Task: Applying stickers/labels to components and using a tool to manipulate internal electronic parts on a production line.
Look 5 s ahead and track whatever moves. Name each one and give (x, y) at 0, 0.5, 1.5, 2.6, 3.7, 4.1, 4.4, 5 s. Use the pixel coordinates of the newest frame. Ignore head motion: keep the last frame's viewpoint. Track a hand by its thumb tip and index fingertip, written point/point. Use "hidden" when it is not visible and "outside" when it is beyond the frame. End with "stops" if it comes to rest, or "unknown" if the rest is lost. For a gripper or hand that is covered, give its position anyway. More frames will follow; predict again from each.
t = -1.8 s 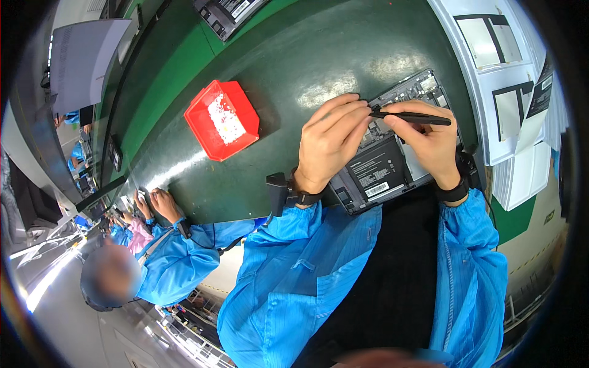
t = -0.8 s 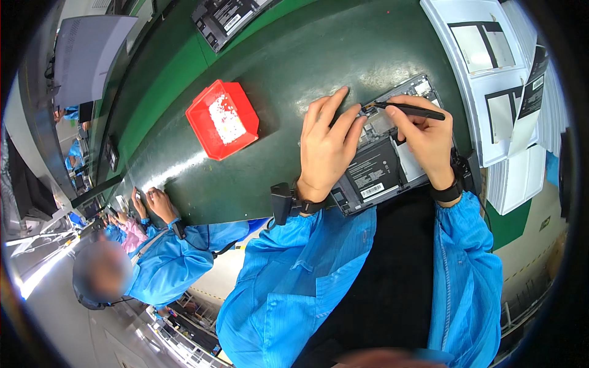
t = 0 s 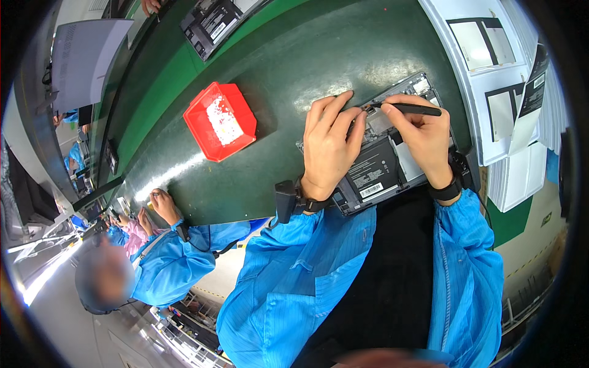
black tweezers: (409, 108) (408, 107) (393, 122) (395, 132) (411, 143) (410, 150) (416, 165) (458, 169)
right hand: (389, 109)/(389, 102) (389, 108)/(389, 101) (377, 119)/(378, 108) (360, 120)/(357, 106) (373, 108)/(372, 97) (374, 110)/(374, 99) (383, 118)/(380, 107) (426, 141)/(426, 129)

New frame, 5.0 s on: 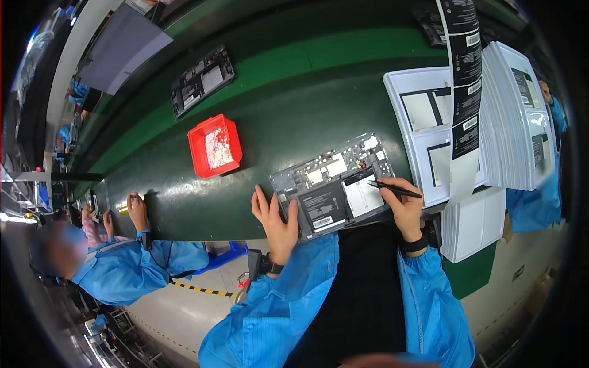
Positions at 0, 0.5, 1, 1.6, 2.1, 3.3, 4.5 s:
black tweezers: (397, 189) (404, 175) (404, 193) (345, 150) (315, 134) stops
open tablet chassis with battery: (333, 187) (327, 117) (315, 45) (311, 40) stops
long strip of black labels: (465, 60) (465, 60) (465, 60) (465, 60) (465, 60) (449, 32) (455, 17)
black barcode label: (466, 136) (466, 136) (466, 136) (466, 136) (466, 136) (468, 164) (476, 172)
left hand: (292, 205)/(274, 193) (270, 129)/(267, 112) (264, 71)/(248, 64) (255, 150)/(247, 140) (348, 168)/(353, 156) (477, 130)/(479, 123) (481, 152)/(483, 132)
right hand: (382, 192)/(383, 182) (397, 179)/(397, 168) (392, 197)/(392, 187) (341, 165)/(357, 168) (412, 167)/(412, 151) (486, 159)/(489, 150) (505, 176)/(507, 173)

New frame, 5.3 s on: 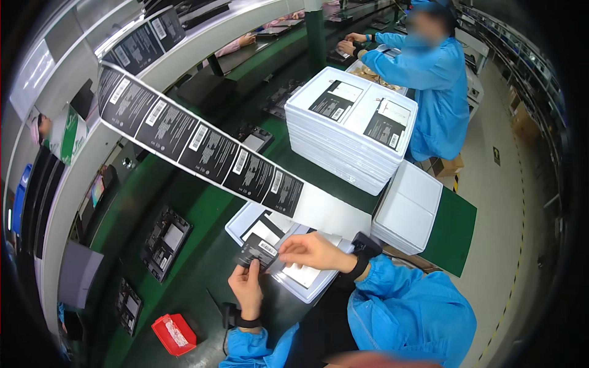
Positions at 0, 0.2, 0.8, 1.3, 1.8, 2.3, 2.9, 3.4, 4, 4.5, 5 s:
long strip of black labels: (208, 153) (208, 153) (208, 153) (208, 153) (208, 153) (240, 140) (301, 183) stops
black barcode label: (259, 251) (284, 280) (285, 227) (289, 223) (280, 216) stops
black barcode label: (283, 193) (283, 193) (283, 193) (283, 193) (283, 193) (290, 183) (335, 202) (328, 281) (316, 241) (316, 239) (320, 234)
white plastic battery tray: (285, 250) (285, 250) (285, 250) (285, 250) (285, 250) (285, 250) (285, 250) (285, 250) (285, 250) (285, 250) (304, 216)
left hand: (257, 263)/(256, 256) (274, 278)/(272, 265) (250, 246)/(249, 237) (263, 245)/(265, 233) (308, 203)/(295, 178) (279, 157)/(283, 151) (296, 202)/(299, 191) (330, 276)/(331, 269) (295, 266)/(294, 256) (306, 266)/(310, 251) (332, 256)/(320, 241)
right hand: (285, 260)/(282, 253) (288, 270)/(285, 258) (281, 220)/(286, 223) (281, 219)/(289, 218) (310, 150)/(307, 136) (305, 157)/(302, 152) (370, 203)/(372, 198) (336, 264)/(333, 257) (332, 233)/(335, 235) (331, 231)/(334, 230) (356, 197)/(356, 191)

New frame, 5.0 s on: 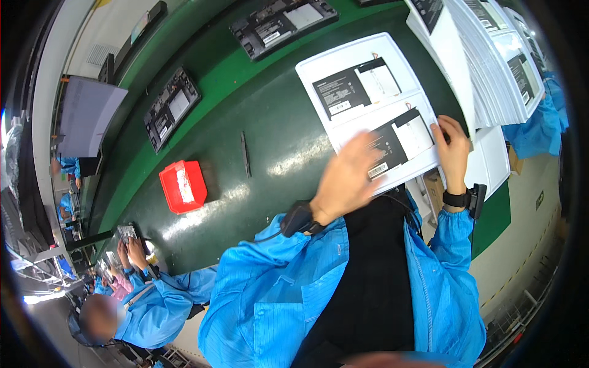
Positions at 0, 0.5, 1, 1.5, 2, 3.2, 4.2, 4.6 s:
long strip of black labels: (440, 37) (440, 37) (440, 37) outside (356, 14) (387, 23) outside outside
black barcode label: (387, 150) (281, 181) stops
black barcode label: (426, 11) (426, 11) (426, 11) (426, 11) (426, 11) (534, 193) (374, 85) (375, 87)
white plastic battery tray: (373, 112) (388, 95) (292, 138) stops
piece of white backing paper: hidden hidden (445, 82) (444, 132) (460, 176) hidden hidden hidden
left hand: (381, 181)/(377, 154) (340, 128)/(331, 135) (256, 168)/(228, 158) (342, 135)/(328, 89) (419, 117)/(430, 115) (430, 120)/(421, 123) (338, 105)/(345, 87) (339, 107)/(349, 92)
right hand: (437, 126)/(440, 119) (461, 119)/(462, 110) (382, 144)/(379, 129) (453, 159)/(453, 150) (459, 190)/(464, 182) (523, 181)/(522, 184) (390, 79)/(391, 83) (388, 80)/(390, 84)

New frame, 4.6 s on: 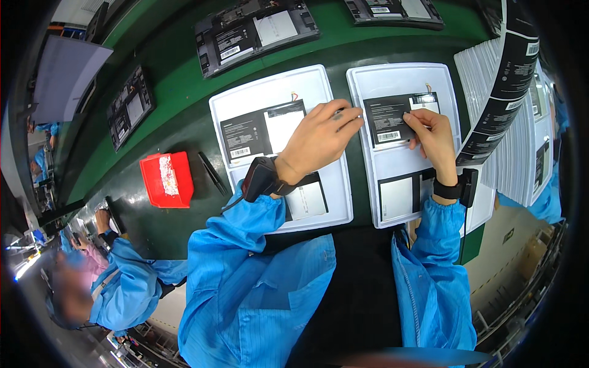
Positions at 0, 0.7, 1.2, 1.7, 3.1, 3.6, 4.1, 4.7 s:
long strip of black labels: (512, 74) (512, 74) (486, 103) (481, 88) (498, 26) stops
black barcode label: (389, 121) (388, 120) (272, 116) stops
black barcode label: (477, 150) (477, 150) (477, 150) (458, 202) (407, 223) (422, 194) (425, 190) (290, 200)
white plastic battery tray: (408, 150) (408, 150) (408, 150) (408, 150) (408, 150) (408, 150) (408, 150) (421, 135)
left hand: (343, 133)/(360, 121) (359, 136)/(372, 124) (437, 170)/(442, 124) (461, 160)/(463, 147) (387, 227)/(402, 176) (374, 192)/(383, 182) (388, 199)/(398, 187) (404, 181)/(397, 163)
right hand: (406, 116)/(405, 118) (403, 118)/(409, 113) (488, 169)/(493, 158) (469, 176)/(471, 170) (415, 217)/(414, 214) (424, 189)/(422, 189) (426, 188)/(424, 187) (461, 148)/(465, 146)

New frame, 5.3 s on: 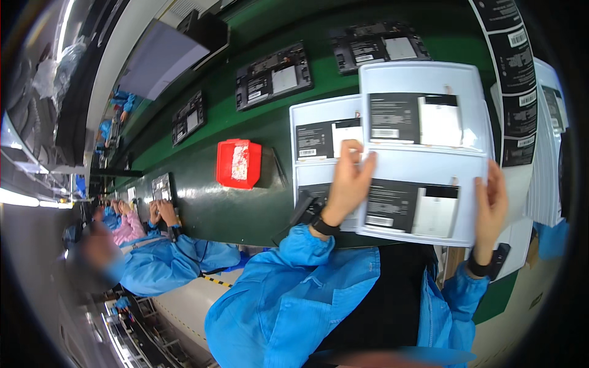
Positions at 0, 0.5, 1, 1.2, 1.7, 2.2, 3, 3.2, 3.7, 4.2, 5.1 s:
black tweezers: (279, 167) (284, 156) (296, 160) (301, 159) (356, 168) (428, 163) (433, 170) (416, 166) (391, 148) (381, 157) (383, 156)
open tablet chassis with battery: (273, 75) (273, 75) (273, 75) (273, 75) (273, 75) (256, 70) (361, 176) (360, 180) stops
white plastic battery tray: (423, 151) (351, 160) (360, 164) (354, 161) (344, 150) stops
left hand: (370, 158)/(360, 151) (291, 161)/(281, 167) (297, 156)/(296, 165) (303, 156)/(303, 164) (330, 153)/(333, 154) (232, 83)/(233, 93) (317, 195)/(306, 199) (351, 156)/(344, 142) (351, 152)/(351, 146) (350, 157)/(349, 150) (351, 158)/(351, 150)
right hand: (478, 180)/(485, 162) (402, 176)/(406, 152) (409, 179)/(411, 160) (401, 178)/(405, 154) (360, 188)/(357, 161) (410, 165)/(409, 156) (414, 171)/(415, 155) (399, 167)/(399, 151) (370, 150)/(371, 139) (364, 157)/(366, 148) (365, 158)/(366, 149)

